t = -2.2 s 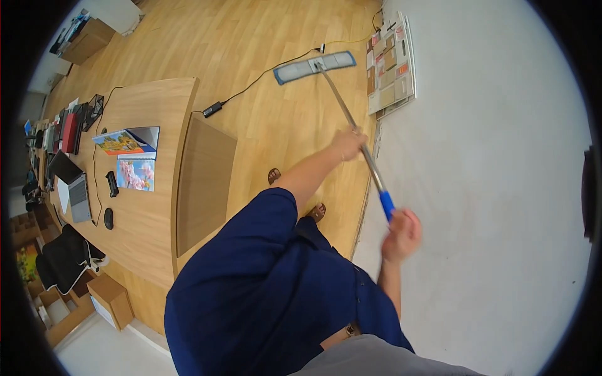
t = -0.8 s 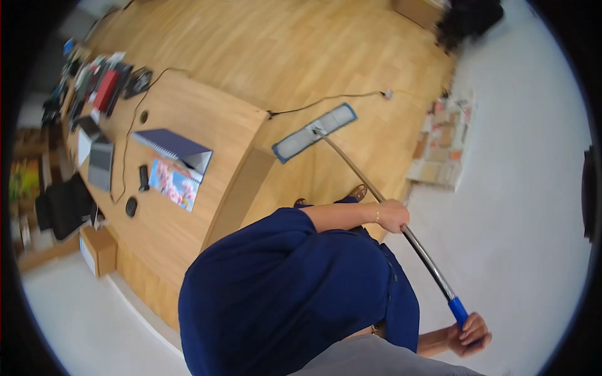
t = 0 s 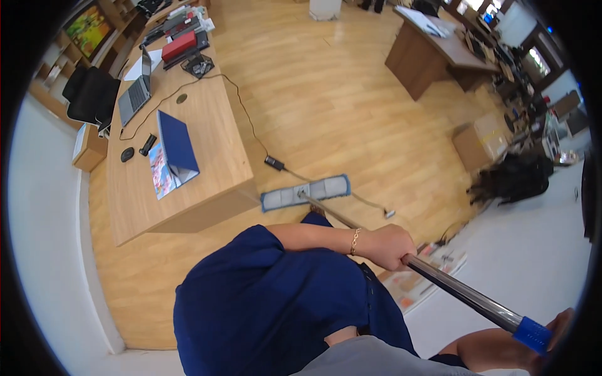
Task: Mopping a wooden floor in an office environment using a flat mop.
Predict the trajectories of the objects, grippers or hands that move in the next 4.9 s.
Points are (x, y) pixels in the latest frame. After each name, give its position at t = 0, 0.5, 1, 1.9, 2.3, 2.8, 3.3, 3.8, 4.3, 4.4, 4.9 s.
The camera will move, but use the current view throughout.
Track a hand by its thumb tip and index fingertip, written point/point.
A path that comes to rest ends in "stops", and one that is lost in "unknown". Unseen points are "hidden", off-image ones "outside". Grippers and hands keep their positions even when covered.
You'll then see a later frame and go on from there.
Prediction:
flat mop with metal pole and blue grip: (348, 223) (386, 89) (409, 55) outside (338, 35) (337, 26) (341, 20) (348, 34) (343, 53) (341, 58) (341, 52)
black power adapter with cable: (275, 164) (275, 164) (275, 164) (275, 164) (275, 164) (275, 164) (275, 164) (275, 164) (331, 79) (331, 82) (267, 208)
left hand: (401, 268)/(397, 260) (422, 137)/(418, 133) (396, 79)/(390, 75) (410, 2)/(408, 4) outside outside outside (355, 25)/(349, 26) (344, 51)/(343, 53) (339, 59)/(338, 60) (340, 46)/(338, 48)

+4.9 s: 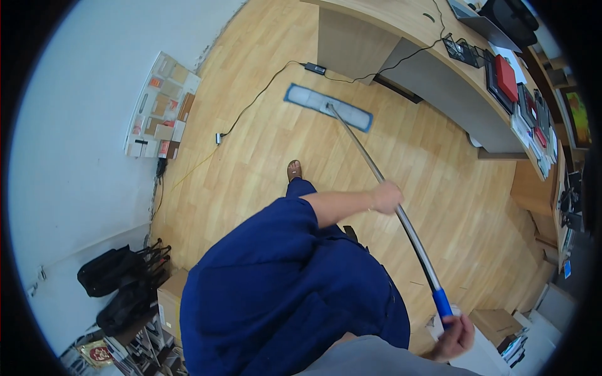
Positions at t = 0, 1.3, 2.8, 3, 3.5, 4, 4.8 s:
flat mop with metal pole and blue grip: (374, 169) (294, 201) (357, 239) (307, 238) (174, 289) (235, 291) (392, 301)
left hand: (391, 210)/(391, 206) (351, 225)/(349, 221) (404, 247)/(400, 241) (356, 233)/(354, 230) (210, 260)/(204, 247) (267, 283)/(260, 276) (468, 319)/(461, 317)
right hand: (460, 324)/(467, 314) (470, 363)/(502, 336) (523, 303)/(523, 294) (487, 273)/(483, 263) (209, 288)/(207, 286) (276, 296)/(273, 292) (414, 280)/(407, 285)

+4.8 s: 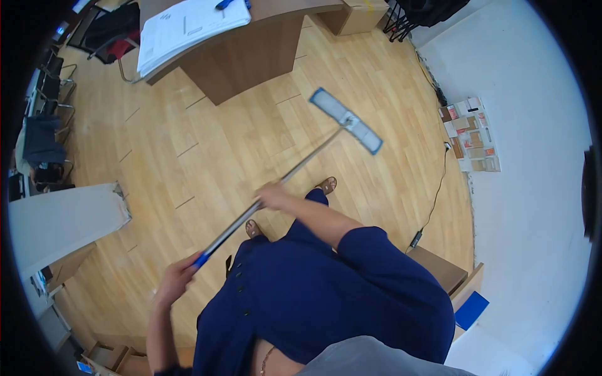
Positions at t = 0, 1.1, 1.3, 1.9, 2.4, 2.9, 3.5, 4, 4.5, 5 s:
flat mop with metal pole and blue grip: (287, 176) (393, 234) (412, 266) (325, 274) (165, 226) (213, 279) (279, 365) (245, 362) (133, 320) (94, 295)
left hand: (196, 269)/(200, 257) (315, 189)/(301, 182) (416, 263)/(412, 260) (250, 361)/(241, 347) (88, 366)/(90, 359) unknown
right hand: (261, 211)/(257, 200) (336, 212)/(337, 213) (360, 235)/(362, 241) (318, 244)/(324, 252) (157, 215)/(167, 216) (177, 250)/(181, 250) (280, 322)/(283, 326) (263, 329)/(266, 335) (164, 284)/(170, 286) (109, 284)/(109, 282)

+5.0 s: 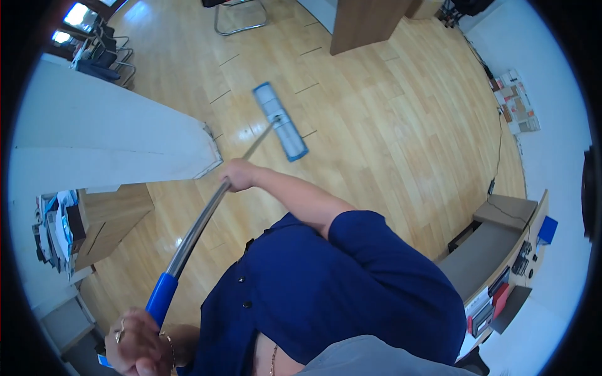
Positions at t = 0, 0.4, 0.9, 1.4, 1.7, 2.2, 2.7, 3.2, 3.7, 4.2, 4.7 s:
flat mop with metal pole and blue grip: (249, 152) (323, 201) (426, 300) (379, 326) (312, 318) (192, 268) (228, 310) outside outside (312, 371) (214, 356)
left hand: (145, 363)/(149, 354) outside outside outside outside outside/(128, 375) outside outside outside outside outside
right hand: (231, 187)/(231, 183) (268, 216)/(269, 212) (376, 268)/(379, 269) (368, 294)/(369, 297) (316, 274)/(318, 275) (194, 247)/(197, 244) (197, 281)/(199, 280) (271, 336)/(274, 337) (294, 355)/(297, 357) (320, 350)/(321, 350) (244, 330)/(250, 336)

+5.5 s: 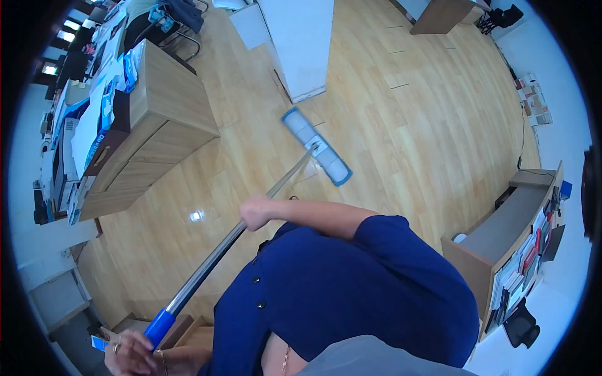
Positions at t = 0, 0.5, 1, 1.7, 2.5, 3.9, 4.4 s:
flat mop with metal pole and blue grip: (276, 189) (347, 190) (460, 260) (421, 302) (244, 211) (285, 313) (151, 263)
left hand: (142, 368)/(142, 363) outside (469, 339)/(447, 323) (421, 340)/(420, 326) (98, 333)/(101, 318) (205, 359)/(198, 343) (106, 314)/(109, 312)
right hand: (255, 223)/(255, 223) (295, 209)/(295, 207) (405, 238)/(407, 239) (404, 284)/(404, 289) (229, 208)/(229, 206) (311, 281)/(314, 287) (190, 230)/(195, 226)

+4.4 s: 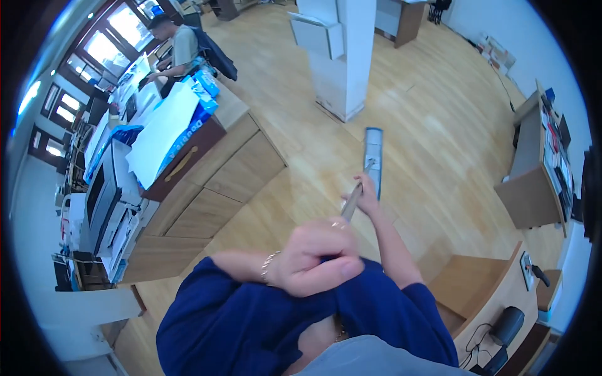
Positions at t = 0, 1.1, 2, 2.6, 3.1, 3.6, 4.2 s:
flat mop with metal pole and blue grip: (355, 197) (318, 319) (386, 262) (367, 330) (381, 338) (419, 307) outside
left hand: (354, 265)/(345, 270) (344, 335)/(337, 326) (384, 242)/(380, 238) (336, 336)/(339, 333) (350, 344)/(351, 346) (410, 281)/(410, 281) (328, 346)/(329, 344)
right hand: (345, 196)/(356, 182) outside (363, 364)/(368, 363) outside outside outside outside

